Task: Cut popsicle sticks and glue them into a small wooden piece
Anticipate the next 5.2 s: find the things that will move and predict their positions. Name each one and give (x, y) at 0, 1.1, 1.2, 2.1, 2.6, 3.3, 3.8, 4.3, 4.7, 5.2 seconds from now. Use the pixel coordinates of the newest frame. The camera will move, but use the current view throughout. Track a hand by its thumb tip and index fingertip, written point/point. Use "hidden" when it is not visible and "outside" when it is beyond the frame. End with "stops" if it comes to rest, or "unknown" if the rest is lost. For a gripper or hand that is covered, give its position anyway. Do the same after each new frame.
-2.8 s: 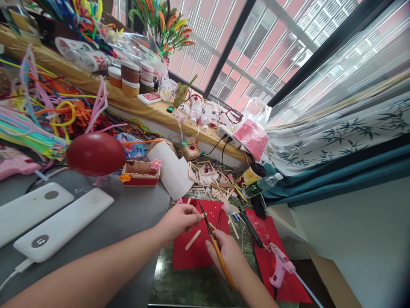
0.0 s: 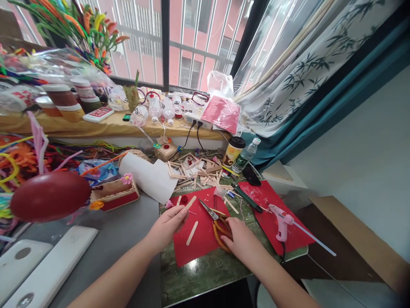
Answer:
orange-handled scissors: (217, 222) (211, 238) (206, 238) (196, 239) (202, 243) (199, 242) (219, 222) (246, 230) (249, 235) (249, 235)
wooden popsicle stick: (188, 205) (191, 209) (191, 210) (192, 214) (191, 220) (188, 219) (181, 207) (185, 207) (188, 211) (187, 207)
left hand: (188, 209)/(184, 223) (188, 212)/(186, 226) (189, 214)/(183, 227) (190, 216)/(183, 229) (192, 220)/(183, 236) (190, 219)/(182, 233) (183, 207)/(181, 220) (188, 207)/(184, 219) (191, 212)/(186, 224) (188, 209)/(188, 221)
right hand: (227, 236)/(225, 227) (208, 253)/(202, 234) (204, 255)/(201, 239) (203, 253)/(195, 235) (209, 255)/(200, 239) (207, 246)/(206, 244) (230, 229)/(234, 230) (255, 237)/(251, 228) (233, 207)/(232, 205) (230, 208)/(227, 207)

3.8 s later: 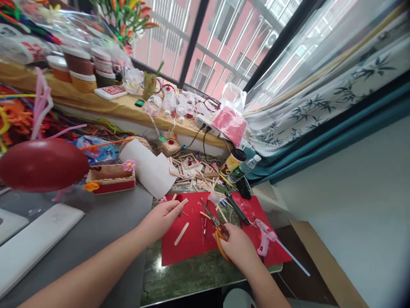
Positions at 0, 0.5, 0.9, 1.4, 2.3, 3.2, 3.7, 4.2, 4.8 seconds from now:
orange-handled scissors: (217, 227) (238, 239) (244, 244) stops
wooden popsicle stick: (181, 204) (184, 206) (187, 210) (186, 205) (193, 222) (192, 219) (197, 220) (198, 219) (200, 220)
short wooden popsicle stick piece: hidden (222, 214) (222, 209) (224, 214) (198, 215) (195, 216) (198, 220) (199, 218) (203, 220)
left hand: (184, 205)/(177, 218) (188, 206)/(181, 218) (190, 212)/(182, 222) (187, 208)/(184, 219) (196, 225)/(191, 239) (195, 223)/(188, 238) (190, 227)/(190, 229) (191, 224)/(193, 228) (193, 224)/(199, 220)
right hand: (220, 235)/(223, 237) (240, 248)/(237, 238) (225, 215)/(224, 213) (224, 215)/(222, 214) (199, 219)/(196, 223) (195, 221)/(195, 223) (194, 221)/(192, 222) (200, 220)/(199, 214) (201, 222)/(200, 217)

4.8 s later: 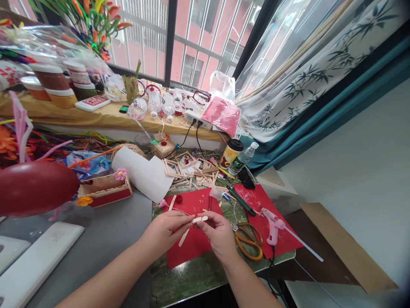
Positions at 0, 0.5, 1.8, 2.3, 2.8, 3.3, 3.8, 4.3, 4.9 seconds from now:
wooden popsicle stick: (198, 220) (198, 220) (194, 228) (194, 233) (195, 221) (193, 220) (196, 226) (197, 229) (198, 238)
short wooden popsicle stick piece: (202, 219) (201, 219) (201, 224) (201, 228) (198, 219) (195, 218) (200, 223) (202, 225) (204, 233)
left hand: (191, 225)/(198, 220) (190, 225)/(196, 221) (192, 224)/(192, 250) (191, 228)/(179, 246) (192, 221)/(184, 237) (192, 219)/(184, 238) (192, 225)/(179, 241) (193, 225)/(180, 242) (195, 233)/(181, 251)
right hand: (198, 222)/(198, 217) (198, 223)/(198, 217) (198, 229)/(198, 224) (199, 233)/(196, 227) (199, 225)/(197, 216) (196, 217)/(195, 216) (197, 230)/(195, 223) (197, 232)/(196, 226) (198, 244)/(197, 234)

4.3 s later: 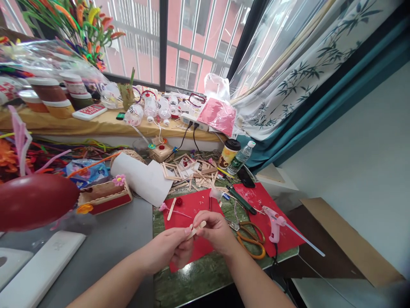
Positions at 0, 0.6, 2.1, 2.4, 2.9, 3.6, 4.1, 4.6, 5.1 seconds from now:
orange-handled scissors: (247, 237) (247, 237) (247, 237) (247, 237) (238, 234) (224, 241) (216, 230) (208, 240) (206, 240)
wooden popsicle stick: (196, 230) (197, 239) (193, 224) (191, 220) (187, 211) (185, 209) (184, 210) (186, 213) (187, 216)
short wooden popsicle stick piece: (201, 227) (203, 235) (195, 223) (193, 219) (190, 208) (188, 206) (187, 207) (189, 210) (190, 214)
left hand: (192, 227)/(180, 245) (194, 235)/(181, 253) (191, 227)/(187, 238) (189, 222)/(181, 235) (184, 213)/(179, 228) (182, 212)/(179, 226) (181, 214)/(176, 229) (183, 217)/(179, 231) (185, 219)/(178, 233)
right hand: (196, 234)/(195, 227) (196, 246)/(196, 236) (195, 225)/(194, 224) (200, 223)/(198, 218) (253, 243)/(243, 228) (231, 249)/(214, 241) (224, 254)/(202, 218) (202, 285)/(197, 227) (199, 276)/(197, 231)

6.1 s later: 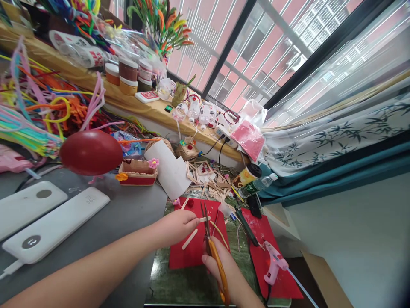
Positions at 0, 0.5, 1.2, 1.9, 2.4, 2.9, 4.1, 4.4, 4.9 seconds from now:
orange-handled scissors: (213, 248) (214, 249) (211, 241) (211, 241) (211, 241) (211, 241) (211, 239) (227, 249) (232, 252)
wooden popsicle stick: (202, 220) (202, 222) (210, 229) (209, 252) (205, 224) (209, 238) (206, 214) (204, 211) (207, 217)
short wooden popsicle stick piece: (204, 220) (204, 221) (212, 229) (209, 227) (207, 225) (211, 238) (208, 213) (207, 210) (209, 216)
left hand: (201, 220)/(189, 229) (202, 221)/(190, 229) (210, 232)/(197, 242) (210, 262)/(206, 260) (208, 231)/(206, 233) (210, 242)/(197, 247) (203, 216)/(192, 230) (203, 214)/(191, 227) (205, 219)/(192, 231)
right hand: (202, 259)/(201, 246) (202, 252)/(206, 252) (218, 245)/(217, 232) (216, 253)/(213, 247) (212, 231)/(204, 231) (215, 240)/(214, 243) (223, 259)/(220, 242) (223, 262)/(219, 248) (237, 292)/(215, 241)

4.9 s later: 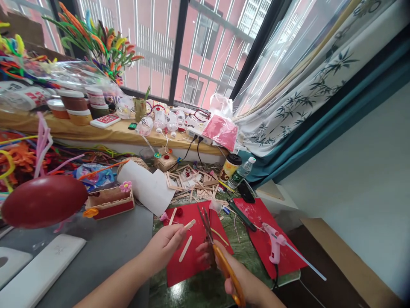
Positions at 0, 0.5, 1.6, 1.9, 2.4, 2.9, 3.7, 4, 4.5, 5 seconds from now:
orange-handled scissors: (218, 252) (210, 257) (210, 260) (207, 260) (214, 253) (234, 242) (242, 244) stops
wooden popsicle stick: (189, 225) (191, 230) (189, 237) (189, 236) (187, 233) (191, 235) (199, 254) (197, 260) (193, 238) (189, 231)
short wooden popsicle stick piece: (191, 223) (193, 229) (191, 235) (191, 235) (188, 232) (193, 234) (200, 253) hidden hidden hidden
left hand: (186, 228)/(177, 244) (188, 233)/(179, 250) (189, 236)/(179, 255) (189, 235)/(180, 255) (188, 232)/(177, 251) (192, 235)/(179, 250) (199, 256)/(195, 270) (199, 270)/(200, 266) (194, 243)/(194, 246) (189, 235)/(189, 235)
right hand: (226, 292)/(203, 246) outside/(199, 244) (201, 276)/(197, 258) (202, 273)/(197, 262) (209, 259)/(213, 262) (244, 251)/(239, 242) (201, 251)/(199, 255) (201, 258)/(196, 261) (195, 238)/(193, 238) (192, 203)/(191, 204)

